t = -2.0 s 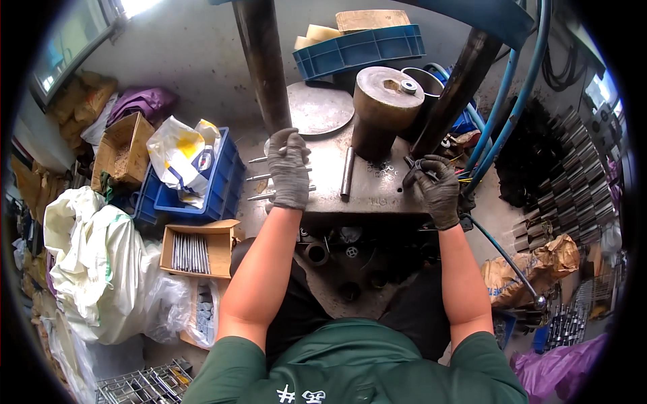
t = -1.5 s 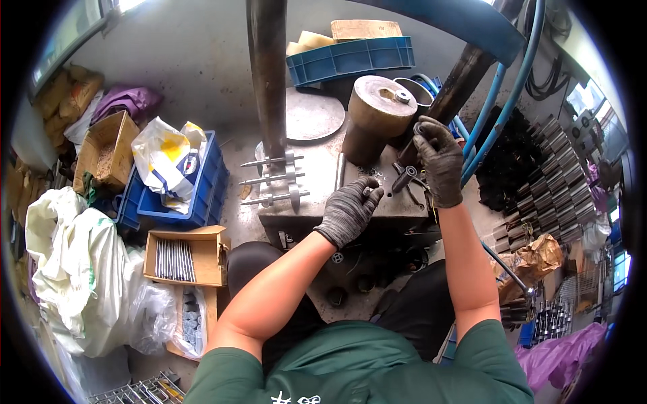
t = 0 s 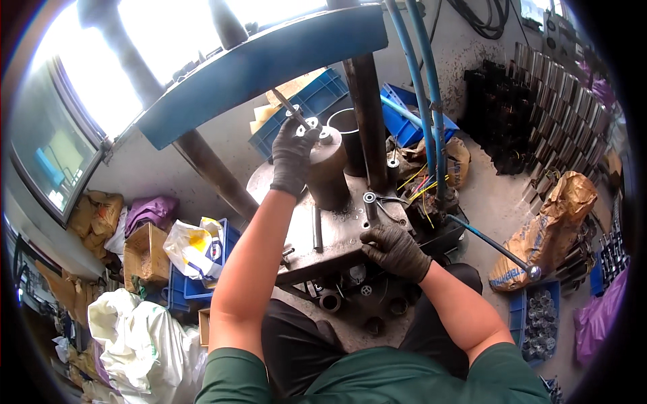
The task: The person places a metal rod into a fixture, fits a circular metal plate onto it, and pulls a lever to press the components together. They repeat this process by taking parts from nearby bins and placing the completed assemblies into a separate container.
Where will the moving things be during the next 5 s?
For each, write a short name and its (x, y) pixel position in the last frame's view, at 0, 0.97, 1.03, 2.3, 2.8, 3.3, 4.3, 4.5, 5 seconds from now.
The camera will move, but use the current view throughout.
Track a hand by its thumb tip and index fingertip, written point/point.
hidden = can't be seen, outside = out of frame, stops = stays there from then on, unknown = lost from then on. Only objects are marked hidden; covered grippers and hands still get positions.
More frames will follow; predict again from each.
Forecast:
metal shaft with round plate: (304, 123) (313, 116) (319, 111) (320, 112) (322, 113) (321, 112) (306, 109) (309, 111) (333, 145)
blue lever with chrome ball knob: (491, 242) (485, 237) (494, 241) (488, 253) (490, 256) (489, 253) (486, 187) (489, 185) (502, 245)
left hand: (317, 129)/(306, 114) (327, 124)/(316, 105) (331, 119)/(320, 101) (333, 117)/(325, 104) (334, 118)/(324, 103) (333, 120)/(322, 103) (315, 121)/(312, 113) (319, 124)/(317, 114) (348, 165)/(350, 150)
right hand: (367, 249)/(366, 240) (472, 285)/(473, 257) (500, 272)/(502, 249) (497, 305)/(497, 293) (498, 307)/(496, 296) (498, 305)/(496, 295) (489, 119)/(492, 106) (486, 117)/(490, 108) (494, 330)/(517, 310)

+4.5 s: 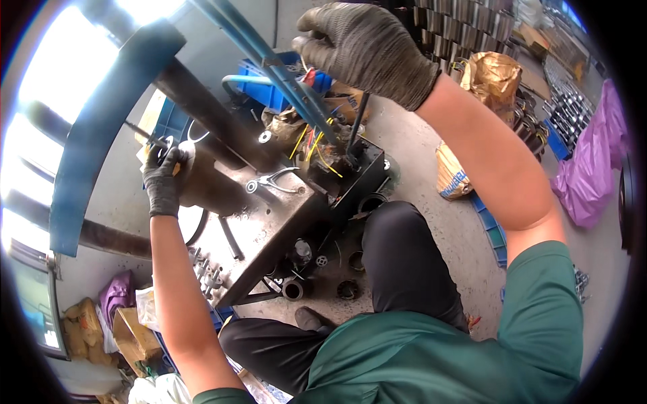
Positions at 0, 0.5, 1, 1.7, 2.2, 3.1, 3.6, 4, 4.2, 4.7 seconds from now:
metal shaft with round plate: (159, 143) (176, 171) (494, 227) hidden hidden hidden hidden hidden hidden hidden
metal shaft with round plate: hidden hidden hidden hidden (214, 285) (219, 282) (226, 279) (260, 271) stops
blue lever with chrome ball knob: (361, 111) (403, 171) stops
left hand: (173, 149)/(168, 141) (200, 179)/(196, 164) (388, 261)/(387, 226) (270, 263)/(267, 248) (238, 279)/(246, 276) (209, 288)/(210, 293) (235, 278)/(223, 276) (251, 266)/(244, 260) (265, 265)/(264, 260) (254, 268)/(263, 264)
right hand: (297, 46)/(303, 33) (423, 293)/(439, 266) (487, 218)/(483, 218) (596, 275)/(598, 285) (421, 249)/(408, 234) (269, 188)/(259, 179) (251, 178)/(243, 172) (193, 147)/(192, 137) (192, 146)/(194, 132) (198, 158)/(195, 146)

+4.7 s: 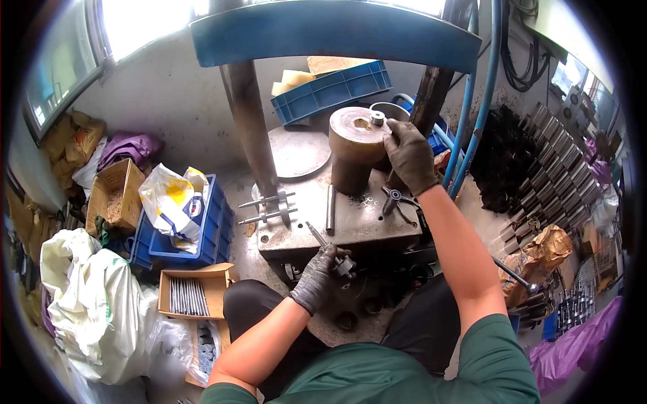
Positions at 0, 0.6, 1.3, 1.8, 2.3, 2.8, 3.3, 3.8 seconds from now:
metal shaft with round plate: (336, 259) (349, 104) (365, 94) (366, 93) (375, 92) stops
blue lever with chrome ball knob: (500, 265) (500, 265) (500, 265) (488, 256) (477, 273) (478, 270) stops
left hand: (337, 249)/(345, 252) (365, 129)/(356, 102) (379, 107)/(372, 86) (383, 106)/(374, 85) (387, 106)/(376, 88) (384, 108)/(373, 87) (385, 103)/(377, 85) (387, 103)/(380, 94)
right hand: (389, 137)/(390, 126) (379, 250)/(381, 247) (389, 267)/(380, 259) (499, 283)/(502, 264) (481, 328)/(485, 323) (488, 316)/(486, 305) stops

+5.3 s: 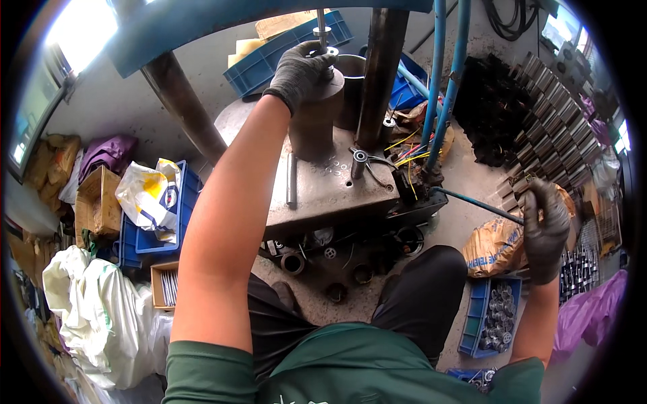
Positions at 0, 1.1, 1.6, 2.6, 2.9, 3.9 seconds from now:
metal shaft with round plate: (323, 47) (365, 209) (466, 310) hidden hidden hidden
blue lever with chrome ball knob: (489, 207) (488, 231) stops
left hand: (338, 55)/(329, 45) (370, 222)/(371, 190) (393, 295)/(403, 259) (333, 231)/(335, 205) (229, 178)/(226, 170) (219, 194)/(228, 192)
right hand: (531, 194)/(533, 184) (489, 253)/(515, 224) (463, 303)/(462, 300) (489, 344)/(492, 339) (431, 279)/(440, 272) (366, 166)/(365, 155)

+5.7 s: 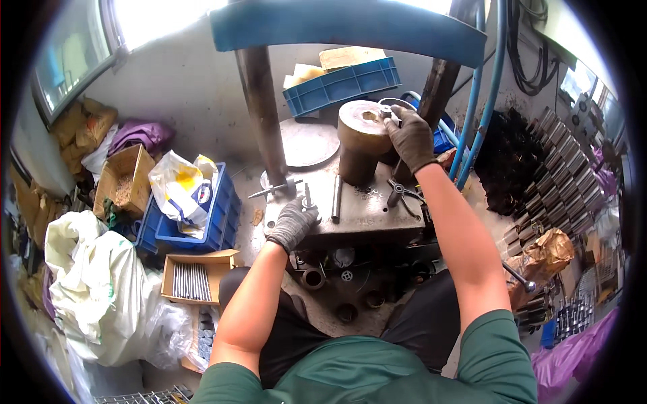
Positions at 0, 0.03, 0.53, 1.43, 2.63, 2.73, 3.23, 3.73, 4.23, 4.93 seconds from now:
metal shaft with round plate: (308, 204) (311, 203) (327, 153) (386, 91) (391, 92) stops
blue lever with chrome ball knob: (503, 265) (503, 265) (503, 265) (503, 265) (479, 270) (480, 270) (483, 265) stops
left hand: (321, 212)/(318, 207) (319, 211)/(318, 206) (338, 163)/(332, 147) (391, 105)/(386, 84) (400, 104)/(391, 84) (401, 103)/(392, 85) (400, 102)/(389, 85) (399, 99)/(390, 83) (400, 100)/(391, 84) (401, 101)/(395, 88)
right hand: (395, 123)/(399, 114) (396, 127)/(399, 117) (363, 252)/(364, 248) (370, 272)/(366, 264) (481, 325)/(486, 319) (484, 323)/(486, 316) (488, 310)/(488, 301) (487, 314)/(487, 305) (489, 313)/(486, 303) (491, 308)/(487, 300)

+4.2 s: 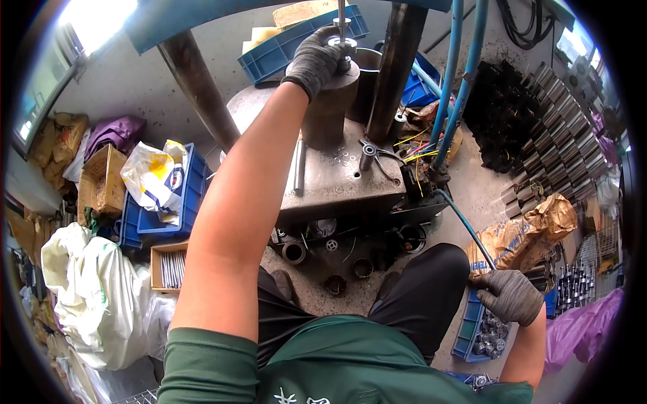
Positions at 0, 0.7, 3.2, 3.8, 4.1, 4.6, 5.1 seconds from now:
metal shaft with round plate: (342, 39) (343, 39) (395, 193) (422, 285) (487, 311) hidden hidden
blue lever with chrome ball knob: (473, 234) (475, 232) (494, 203) (494, 235) stops
left hand: (354, 45)/(344, 28) (356, 45)/(348, 32) (391, 208)/(404, 176) (381, 292)/(402, 256) (349, 232)/(352, 199) (319, 200)/(323, 174) (196, 142)/(200, 139)
right hand: (481, 293)/(478, 280) (483, 288)/(479, 277) (526, 184)/(534, 166) (425, 284)/(421, 267) (494, 308)/(489, 302) outside (475, 304)/(480, 295)

